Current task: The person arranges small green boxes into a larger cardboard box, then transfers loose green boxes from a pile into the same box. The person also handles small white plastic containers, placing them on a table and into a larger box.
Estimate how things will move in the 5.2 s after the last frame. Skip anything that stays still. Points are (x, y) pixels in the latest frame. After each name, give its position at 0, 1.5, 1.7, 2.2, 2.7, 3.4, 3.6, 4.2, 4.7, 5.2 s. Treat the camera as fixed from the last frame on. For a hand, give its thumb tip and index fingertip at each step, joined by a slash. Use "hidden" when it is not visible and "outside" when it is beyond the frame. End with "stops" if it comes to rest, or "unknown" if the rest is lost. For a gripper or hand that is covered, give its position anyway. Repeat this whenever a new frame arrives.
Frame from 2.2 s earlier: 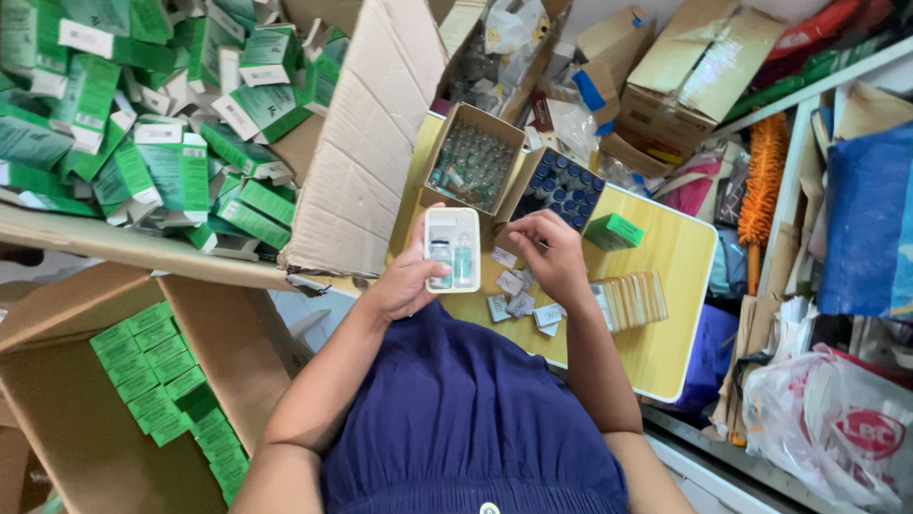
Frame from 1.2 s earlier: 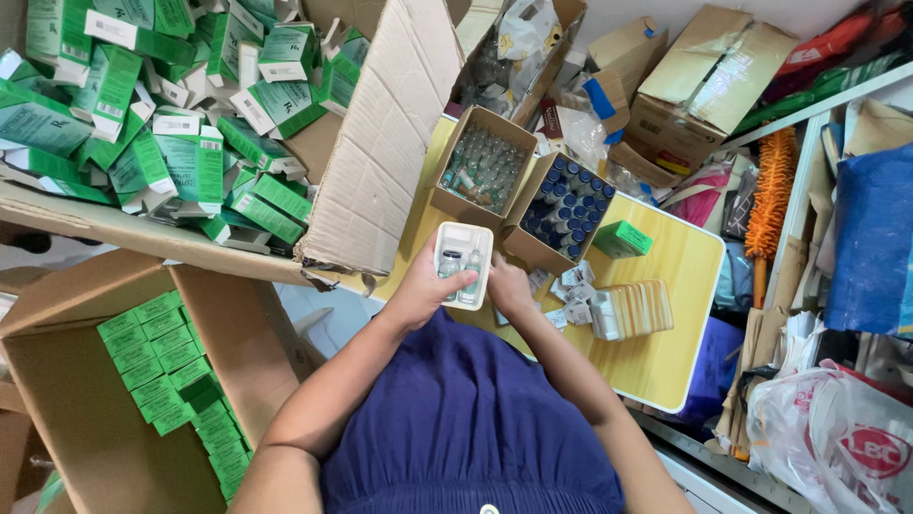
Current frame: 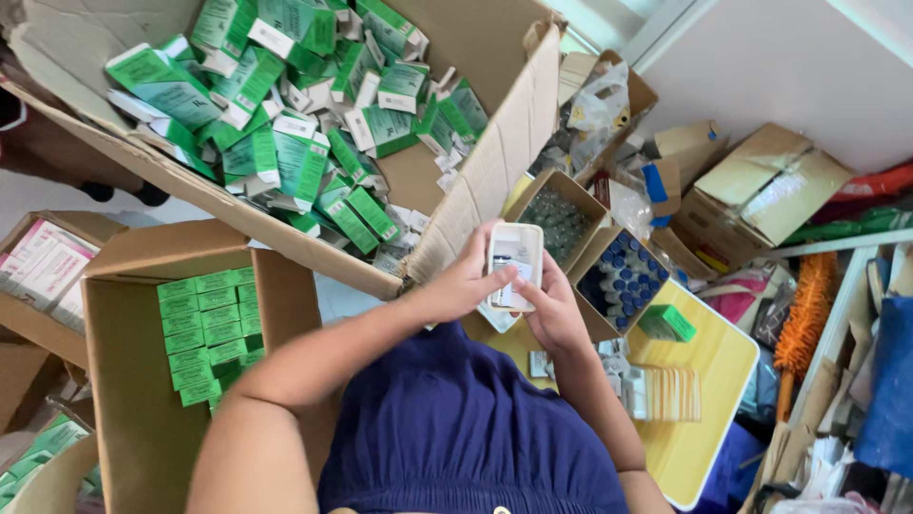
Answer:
white plastic tray with vials: (514, 266) (551, 244) (587, 262) (602, 312) (642, 334) (695, 366) (667, 358) (688, 353) (665, 357) (681, 359)
small white printed packet: (511, 274) (546, 258) (579, 279) (596, 322) (637, 342) (684, 376) (651, 369) (673, 362) (650, 367) (669, 369)
green medicine carton: (387, 130) (423, 98) (460, 86) (563, 296) (621, 307) (615, 316) (609, 318) (617, 331) (611, 337) (611, 345)
left hand: (518, 263)/(509, 216) (396, 117)/(392, 65) (439, 125)/(417, 31) (579, 292)/(528, 274) (630, 363)/(622, 241) (622, 350)/(620, 289) (622, 353)/(618, 290) (626, 368)/(627, 309) stops
right hand: (517, 280)/(518, 245) (552, 257)/(547, 228) (587, 284)/(592, 221) (600, 328)/(596, 295) (648, 348)/(631, 327) (697, 385)/(679, 332) (656, 373)/(652, 327) (681, 367)/(679, 319) (655, 371)/(659, 325) (677, 378)/(669, 328)

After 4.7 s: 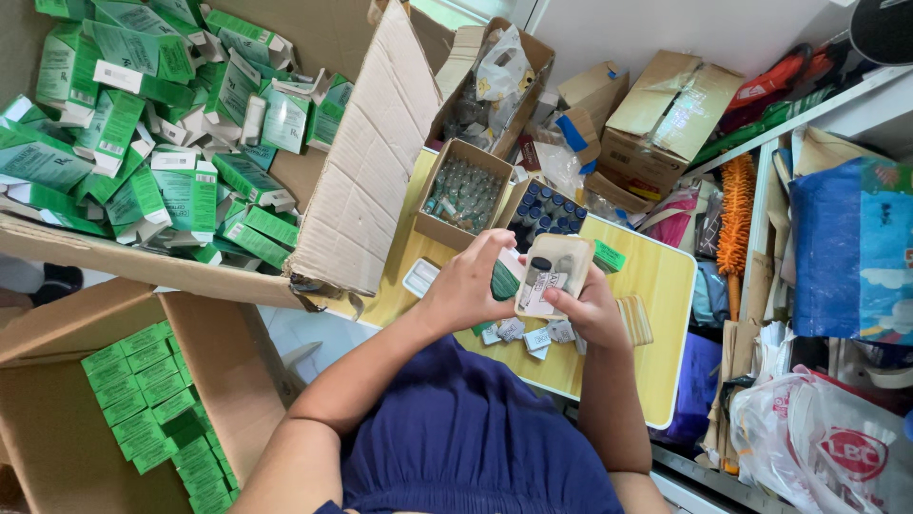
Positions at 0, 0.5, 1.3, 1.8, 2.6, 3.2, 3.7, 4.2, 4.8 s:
white plastic tray with vials: (553, 277) (564, 273) (597, 264) (592, 288) (584, 292) (594, 292) (543, 300) (558, 294) (571, 274)
small white printed packet: (544, 290) (557, 286) (589, 278) (585, 302) (578, 305) (588, 304) (532, 310) (548, 304) (562, 284)
green medicine carton: (506, 274) (506, 282) (512, 294) (529, 267) (534, 273) (540, 271) (523, 256) (530, 253) (523, 233)
left hand: (522, 302)/(510, 237) (520, 298)/(502, 239) (525, 286)/(502, 240) (529, 236)/(511, 212) (526, 213)/(524, 211) (535, 230)/(532, 211) (523, 215)/(526, 203) (541, 235)/(529, 220) (489, 218)/(491, 200)
right hand: (547, 292)/(543, 250) (561, 290)/(551, 249) (598, 281)/(583, 246) (592, 305)/(570, 257) (588, 302)/(570, 272) (594, 302)/(581, 271) (532, 312)/(541, 270) (547, 304)/(552, 262) (570, 288)/(561, 262)

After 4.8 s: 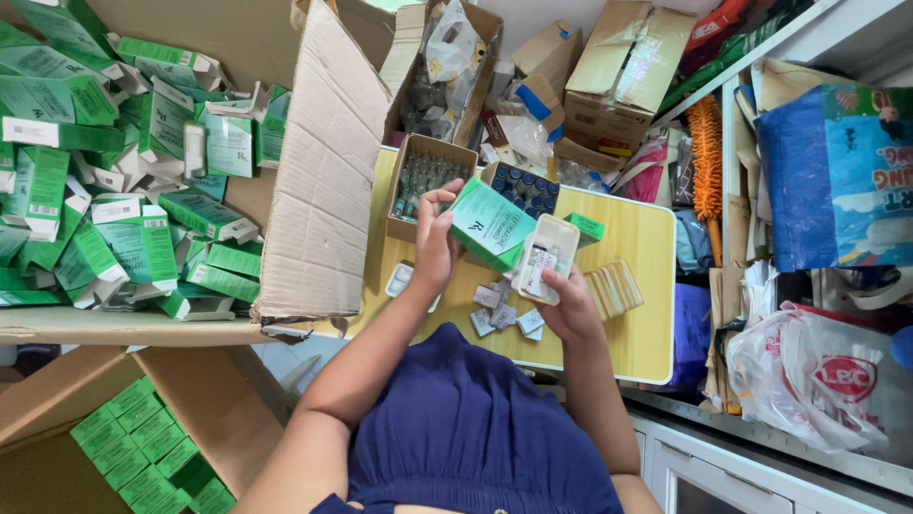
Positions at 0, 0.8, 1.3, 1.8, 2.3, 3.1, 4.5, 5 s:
small white printed packet: (539, 270) (538, 277) (522, 256) (520, 259) hidden hidden hidden hidden
green medicine carton: (491, 226) (482, 269) (472, 260) (488, 266) (505, 252) (520, 271) (647, 249) (615, 245)
left hand: (454, 216)/(452, 196) (481, 311)/(500, 288) (481, 288)/(511, 282) (492, 293)/(519, 291) (507, 284)/(514, 247) (534, 296)/(525, 241) (582, 320)/(571, 251) (578, 323)/(570, 270)
right hand: (548, 274)/(535, 246) (542, 276)/(532, 254) (530, 259)/(534, 239) (514, 267)/(536, 237) (536, 265)/(543, 249) (538, 275)/(548, 254) (662, 263)/(675, 238) (625, 254)/(632, 226)

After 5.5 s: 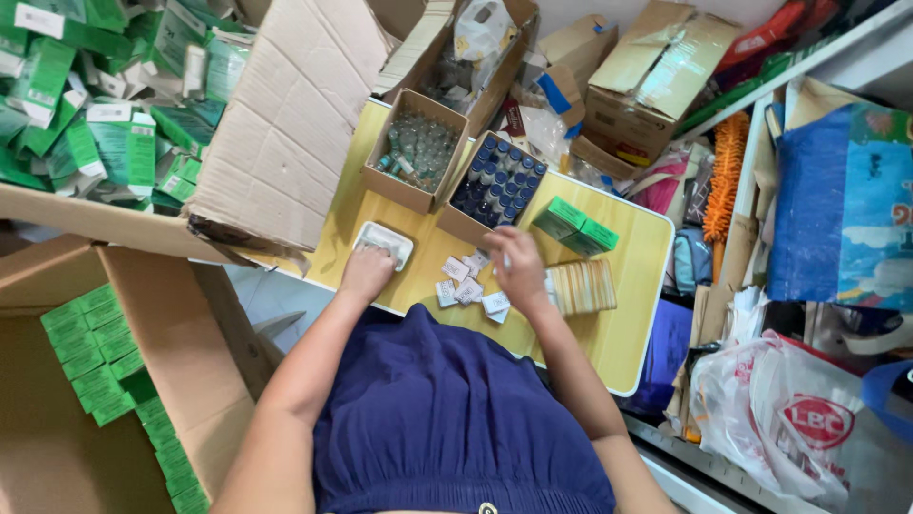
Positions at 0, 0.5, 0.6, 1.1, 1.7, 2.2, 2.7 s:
empty white plastic tray: (382, 246) (413, 258) (408, 251) (293, 220) (338, 235) (341, 228) (340, 214)
empty white plastic tray: hidden (412, 256) (405, 249) (382, 256) (379, 247) stops
left hand: (392, 266)/(392, 263) (401, 259)/(406, 258) (390, 251)/(393, 251) (244, 219)/(255, 220) (307, 218)/(334, 218) (291, 212)/(325, 199) (289, 188)/(323, 180)
right hand: (494, 253)/(490, 236) (404, 269)/(404, 229) (394, 263)/(396, 226) (382, 269)/(404, 245) (409, 241)/(412, 229) (412, 155)/(409, 147) (414, 153)/(416, 151)

